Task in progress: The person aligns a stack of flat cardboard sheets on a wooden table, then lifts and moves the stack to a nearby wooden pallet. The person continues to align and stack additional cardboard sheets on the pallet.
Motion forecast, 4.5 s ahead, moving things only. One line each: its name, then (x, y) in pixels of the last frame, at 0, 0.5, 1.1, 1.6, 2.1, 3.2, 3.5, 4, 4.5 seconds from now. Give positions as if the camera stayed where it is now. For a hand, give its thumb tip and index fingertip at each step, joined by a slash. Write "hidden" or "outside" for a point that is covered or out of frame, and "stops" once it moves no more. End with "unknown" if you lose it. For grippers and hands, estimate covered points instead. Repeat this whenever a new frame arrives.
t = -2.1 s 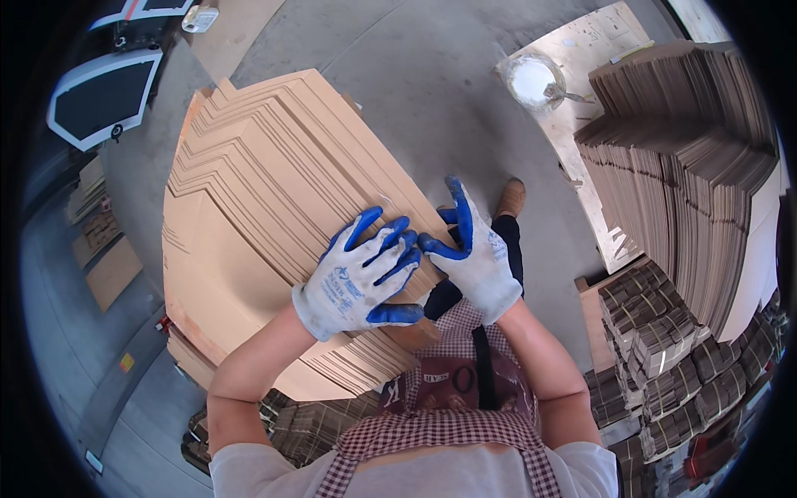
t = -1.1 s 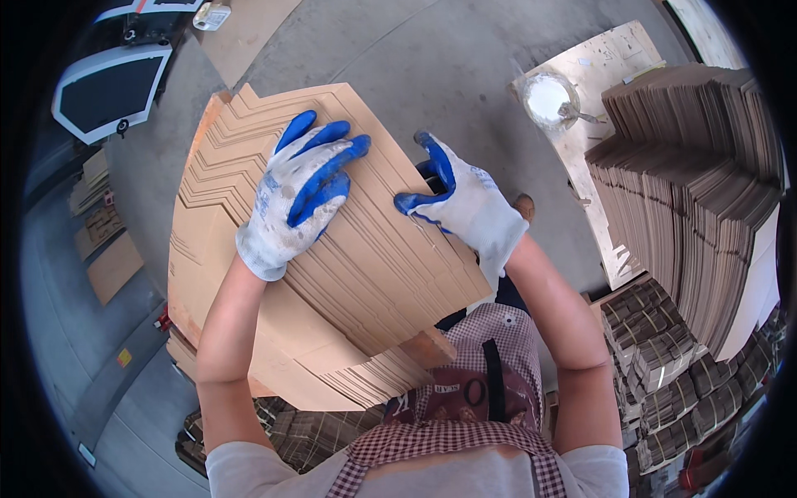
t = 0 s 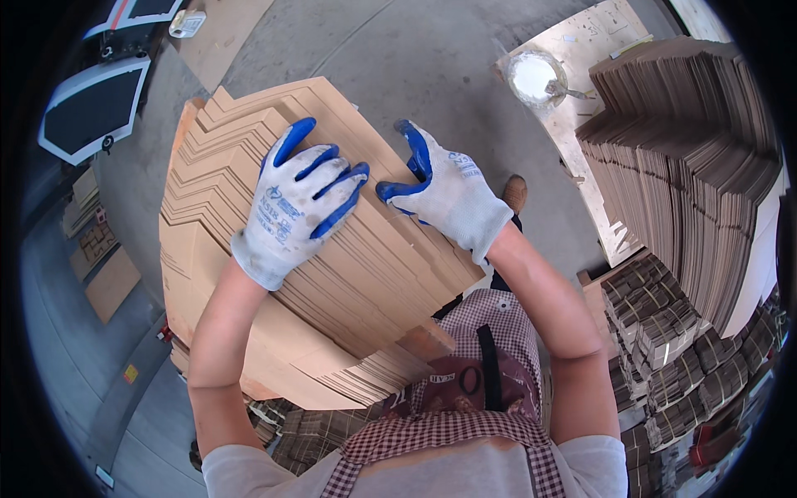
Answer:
stack of flat tan cardboard sheets: (342, 224) (342, 232) (348, 241) (352, 245) (349, 245) (353, 243) (352, 246) (343, 243) (330, 231)
left hand: (348, 198)/(363, 176) (344, 201)/(356, 188) (352, 196)/(377, 178) (358, 194)/(378, 184) (354, 195)/(379, 182) (365, 188)/(400, 172) (363, 188)/(400, 170) (347, 277)/(354, 246) (386, 333)/(390, 263)
right hand: (385, 194)/(410, 127) (386, 190)/(411, 125) (429, 233)/(437, 177) (432, 232)/(447, 175) (434, 228)/(453, 171) (448, 218)/(460, 171) (450, 217)/(460, 171) (434, 249)/(493, 192) (406, 260)/(442, 193)

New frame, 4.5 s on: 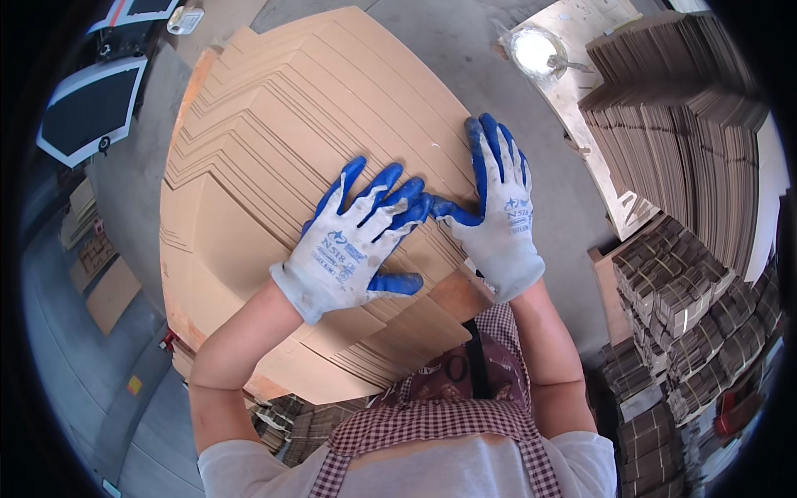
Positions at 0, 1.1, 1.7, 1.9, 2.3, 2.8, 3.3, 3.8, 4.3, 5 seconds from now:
stack of flat tan cardboard sheets: (355, 168) (352, 173) (341, 176) (344, 174) (347, 162) (347, 162) (341, 163) (328, 164) (329, 171) (353, 173)
left hand: (419, 284)/(421, 203) (395, 306)/(402, 207) (395, 309)/(400, 217) (395, 303)/(398, 214) (389, 253)/(406, 198) (395, 232)/(409, 212) (378, 235)/(398, 223) (385, 231)/(402, 224) (346, 225)/(352, 188) (361, 261)/(375, 222)
right hand: (436, 202)/(473, 122) (433, 213)/(467, 131) (435, 216)/(459, 139) stops

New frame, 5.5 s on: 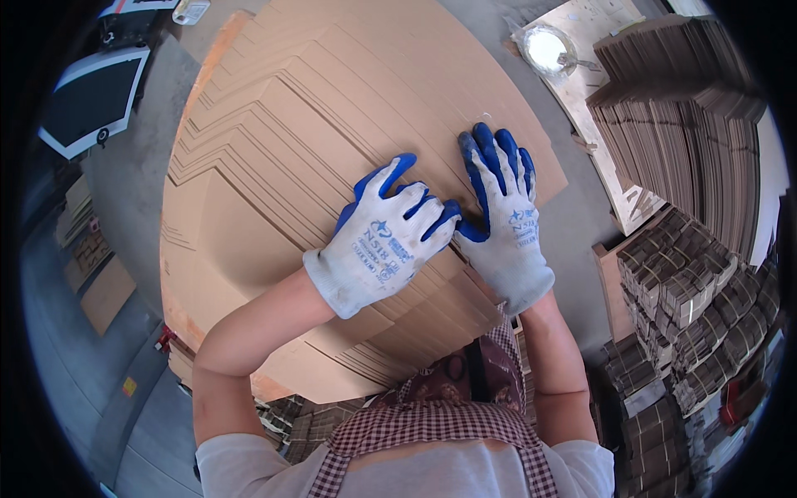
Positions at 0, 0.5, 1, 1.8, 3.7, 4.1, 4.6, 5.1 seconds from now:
left hand: (427, 237)/(443, 216) (416, 242)/(436, 227) (407, 232)/(431, 209) (405, 237)/(428, 217) (400, 222)/(425, 202) (396, 243)/(418, 224) (395, 243)/(416, 225) (376, 242)/(402, 216)

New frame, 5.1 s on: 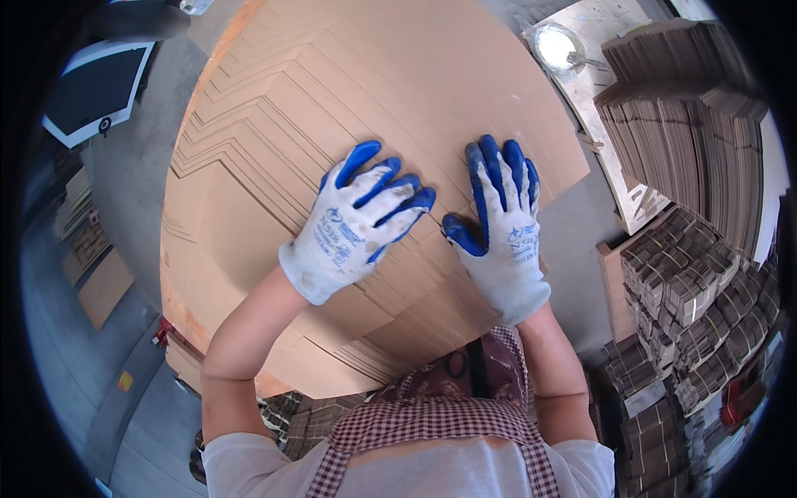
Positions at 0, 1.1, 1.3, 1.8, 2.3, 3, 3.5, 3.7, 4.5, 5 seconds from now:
stack of flat tan cardboard sheets: (398, 131) (390, 136) (394, 141) (396, 147) (380, 149) (384, 139) (385, 140) (385, 143) (379, 151) (382, 150)
left hand: (395, 224)/(423, 198) (396, 227)/(424, 204) (366, 206)/(390, 186) (361, 200)/(388, 170) (364, 203)/(391, 168) (366, 192)/(383, 160) (361, 189)/(368, 167) (362, 186)/(373, 164) (359, 184)/(384, 157) (381, 234)/(407, 217)
right hand: (456, 220)/(473, 148) (458, 220)/(476, 145) (478, 213)/(489, 149) (423, 313)/(428, 273) (435, 290)/(440, 266) (443, 295)/(444, 272) (446, 292)/(449, 267) (446, 289)/(452, 264) (426, 228)/(443, 174) (427, 225)/(440, 173)

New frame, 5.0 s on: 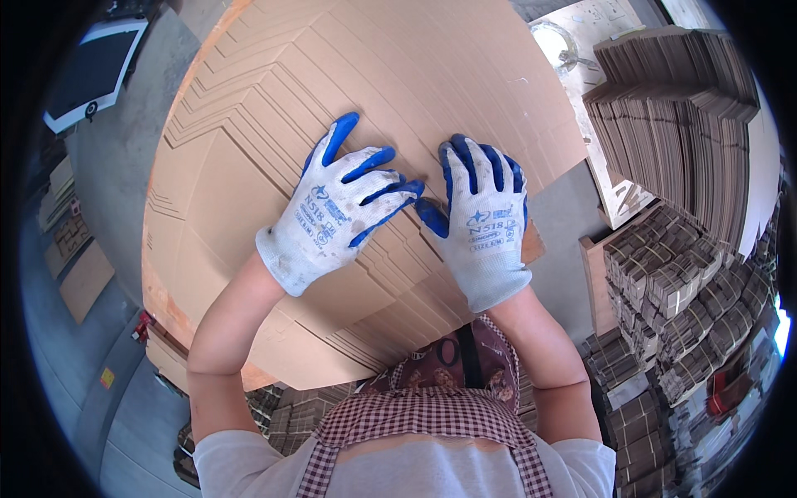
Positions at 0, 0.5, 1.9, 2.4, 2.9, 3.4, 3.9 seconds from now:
stack of flat tan cardboard sheets: (389, 124) (396, 123) (383, 124) (379, 129) (380, 127) (376, 127) (366, 130)
left hand: (384, 208)/(412, 191) (388, 214)/(417, 197) (420, 231)/(423, 214) (400, 231)/(418, 220) (392, 237)/(411, 228) (399, 235)/(415, 221) (399, 241)/(417, 236)
right hand: (429, 202)/(445, 150) (427, 202)/(445, 145) (439, 204)/(448, 148) (433, 216)/(447, 149) (427, 219)/(444, 151) stops

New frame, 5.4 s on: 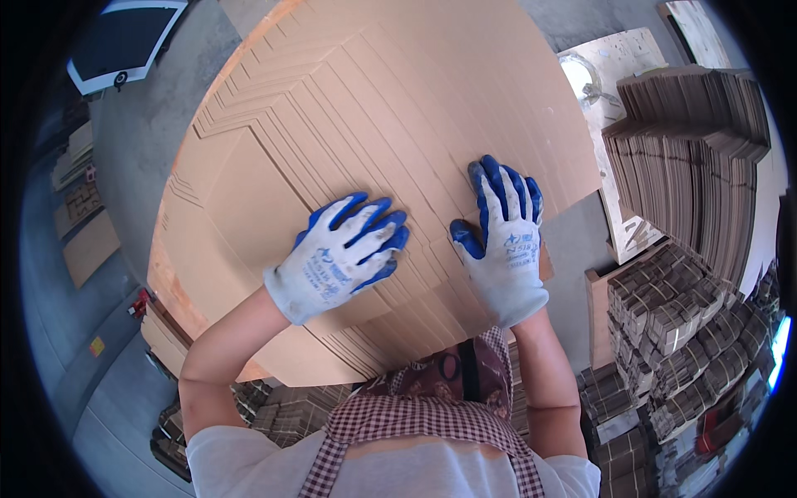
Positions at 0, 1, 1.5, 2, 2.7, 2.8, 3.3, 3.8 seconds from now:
stack of flat tan cardboard sheets: (401, 143) (391, 150) (385, 156) (390, 155) (390, 162) (388, 161) (383, 162) (378, 163)
left hand: (382, 265)/(402, 236) (385, 248)/(407, 241) (387, 248)/(409, 238) (332, 219)/(335, 211) (377, 271)/(391, 236) (382, 271)/(394, 242) (373, 253)/(392, 243) (369, 259)/(384, 260)
right hand: (455, 225)/(477, 167) (434, 238)/(446, 178) (440, 234)/(454, 174) (419, 234)/(443, 177) (406, 237)/(417, 182) (408, 237)/(418, 182) (407, 239)/(420, 181) (407, 245)/(422, 180)

